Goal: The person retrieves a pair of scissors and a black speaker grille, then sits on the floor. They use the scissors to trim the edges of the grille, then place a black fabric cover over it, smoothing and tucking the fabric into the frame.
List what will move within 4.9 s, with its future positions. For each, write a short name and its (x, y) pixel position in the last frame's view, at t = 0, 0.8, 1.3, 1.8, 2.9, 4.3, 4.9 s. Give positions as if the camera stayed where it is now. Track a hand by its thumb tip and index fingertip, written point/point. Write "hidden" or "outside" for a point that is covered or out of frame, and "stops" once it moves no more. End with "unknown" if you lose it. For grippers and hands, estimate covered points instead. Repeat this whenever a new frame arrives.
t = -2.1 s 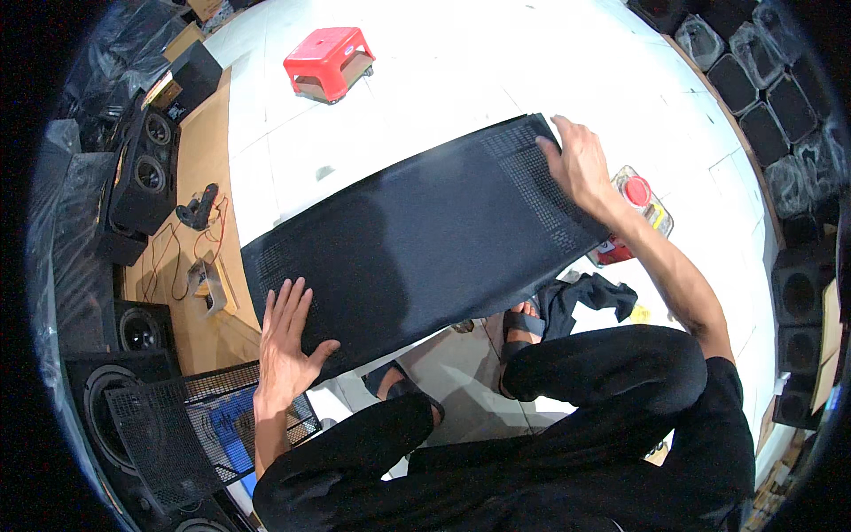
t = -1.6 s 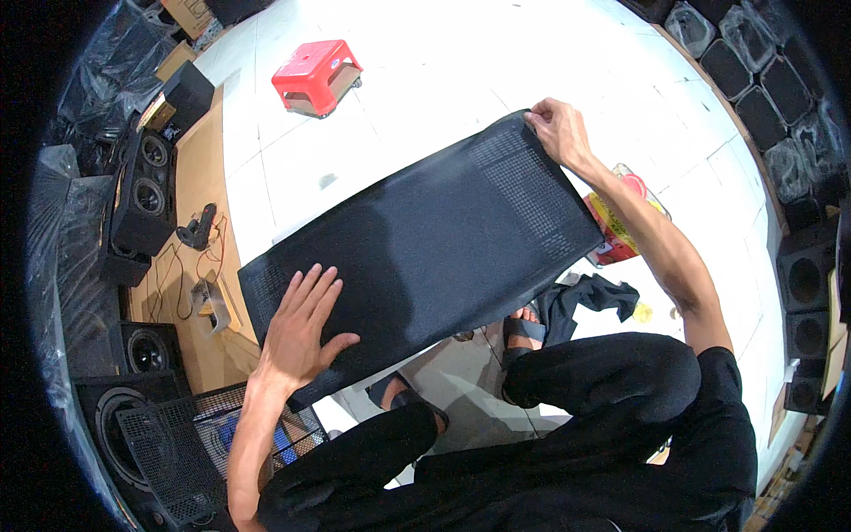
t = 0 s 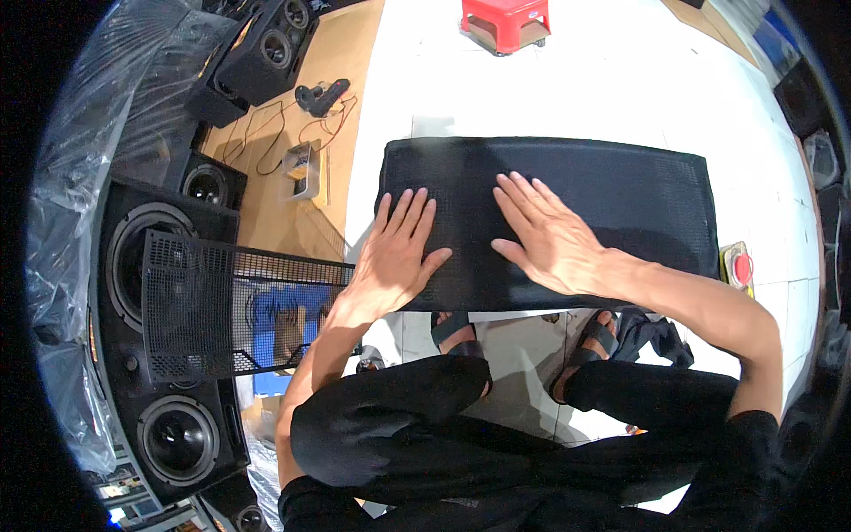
black fabric cover: (548, 221) (542, 219) (553, 226) (547, 227) (535, 224) (526, 227) (525, 223)
left hand: (441, 253)/(425, 202) (449, 264)/(427, 210) (449, 269)/(425, 211) (452, 267)/(428, 210) (392, 252)/(377, 253) (393, 293)/(389, 293) (395, 298)/(391, 296)
right hand: (506, 245)/(507, 192) (485, 252)/(486, 197) (482, 252)/(483, 199) (484, 254)/(484, 199) (464, 290)/(450, 243) (433, 207)/(423, 174) (418, 194)/(412, 162)

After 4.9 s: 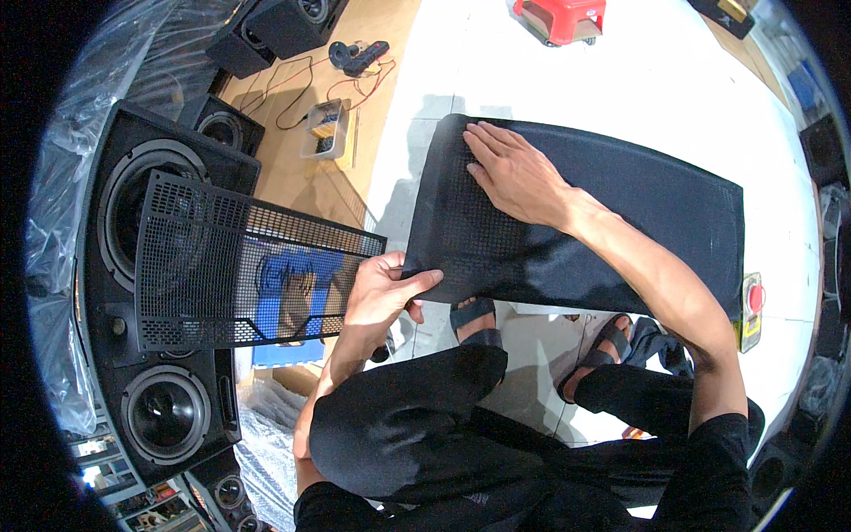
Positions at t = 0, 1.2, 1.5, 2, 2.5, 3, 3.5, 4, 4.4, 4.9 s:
black fabric cover: (585, 218) (587, 220) (598, 224) (601, 224) (606, 224) (604, 222) (607, 222) (614, 224) (631, 226) (629, 225)
left hand: (438, 276)/(432, 274) (441, 129)/(433, 126) (536, 175)/(539, 138) (575, 236)/(583, 183) (578, 244)/(569, 203) (577, 242)/(572, 189) (577, 240)/(578, 184) (571, 235)/(582, 182) (623, 219)/(625, 180) (686, 248)/(691, 208)
right hand: (475, 167)/(472, 133) (485, 173)/(477, 140) (595, 219)/(591, 177) (607, 244)/(610, 193) (532, 176)/(533, 141) (551, 175)/(547, 140) (583, 184)/(581, 149) (619, 201)/(618, 163) (701, 225)/(712, 198) (699, 225)/(710, 199)

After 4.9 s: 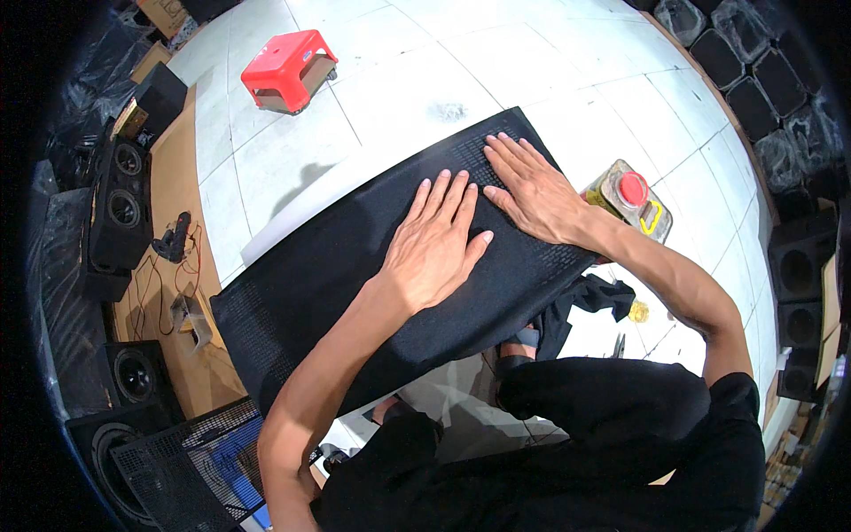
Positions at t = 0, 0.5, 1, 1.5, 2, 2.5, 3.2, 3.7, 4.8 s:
black fabric cover: (407, 263) (407, 263) (406, 263) (405, 262) (393, 269) (393, 270) (387, 282) (386, 284) (401, 270)
right hand: (490, 192)/(493, 149) (490, 181)/(493, 140) (487, 162)/(491, 128) (491, 161)/(495, 127) (445, 195)/(437, 167) (426, 197)/(416, 170) (364, 245)/(348, 217) (396, 213)/(388, 187) (502, 141)/(498, 123)

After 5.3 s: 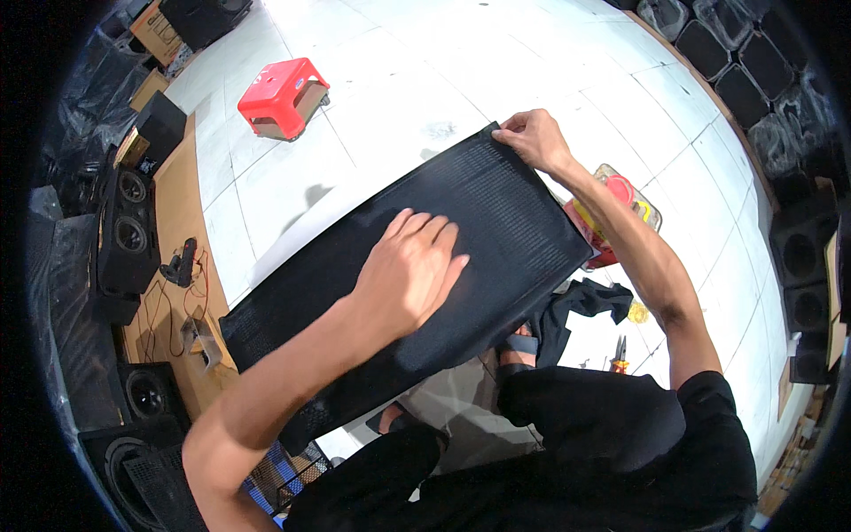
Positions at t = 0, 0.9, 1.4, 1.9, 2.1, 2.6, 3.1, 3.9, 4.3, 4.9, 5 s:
left hand: (462, 260)/(453, 225) (513, 192)/(486, 159) (514, 188)/(486, 157) (514, 184)/(488, 152) (511, 182)/(487, 149) (509, 182)/(486, 148) (514, 183)/(487, 148) (499, 215)/(480, 179) (484, 242)/(459, 196) unknown
right hand: (497, 133)/(506, 132) (491, 131)/(496, 127) (491, 136)/(496, 129) (493, 138)/(495, 131) (492, 137)/(494, 130) (497, 138)/(496, 130) (506, 152)/(502, 141) (493, 168)/(495, 161) (487, 180)/(483, 154) (468, 179)/(487, 154) (467, 176)/(489, 162)

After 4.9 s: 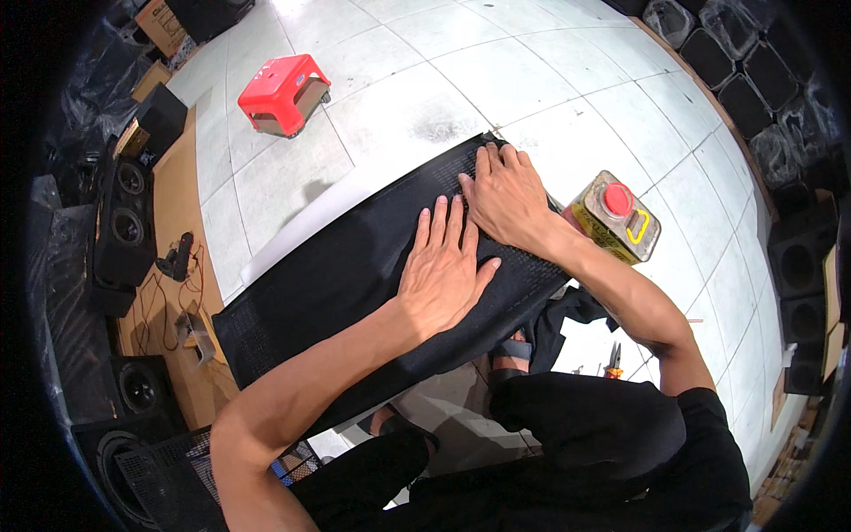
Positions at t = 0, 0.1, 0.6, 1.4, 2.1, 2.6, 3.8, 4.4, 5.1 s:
right hand: (467, 182)/(488, 157) (467, 178)/(490, 165) (476, 171)/(496, 167) (522, 193)/(524, 160) (501, 143)/(501, 134) (503, 150)/(504, 144) (510, 146)/(511, 138) (517, 177)/(503, 139) (514, 179)/(503, 144)

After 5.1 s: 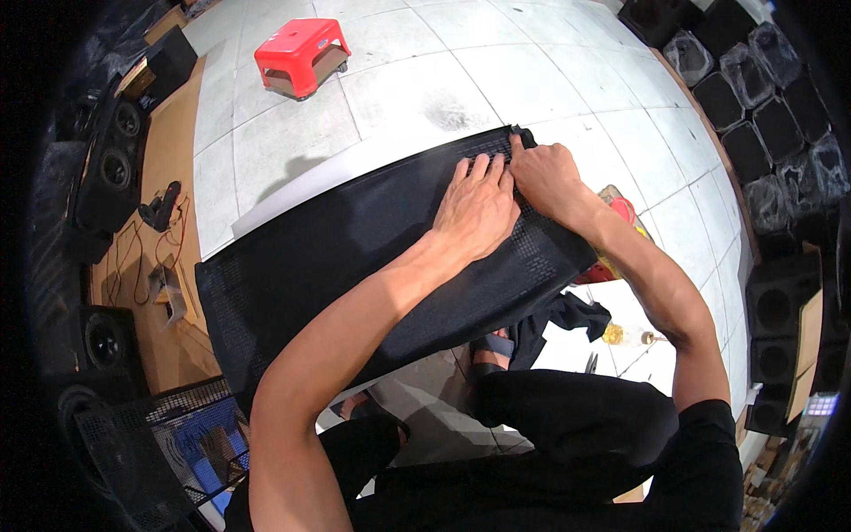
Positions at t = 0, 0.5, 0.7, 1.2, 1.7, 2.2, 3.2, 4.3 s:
black fabric cover: (396, 261) (395, 264) (395, 265) (387, 264) (345, 285) (349, 281) (323, 297) (323, 296)
left hand: (512, 203)/(502, 171) (515, 203)/(505, 172) (516, 202)/(504, 170) (522, 195)/(509, 175) (371, 264)/(368, 248) (211, 268)/(233, 275) (212, 280)/(210, 278) (204, 280)/(205, 283)
right hand: (528, 176)/(522, 141) (535, 175)/(522, 133) (531, 172)/(525, 135) (539, 165)/(530, 128) (425, 215)/(406, 187) (253, 297)/(248, 285) (240, 307)/(231, 283) (240, 314)/(229, 288)

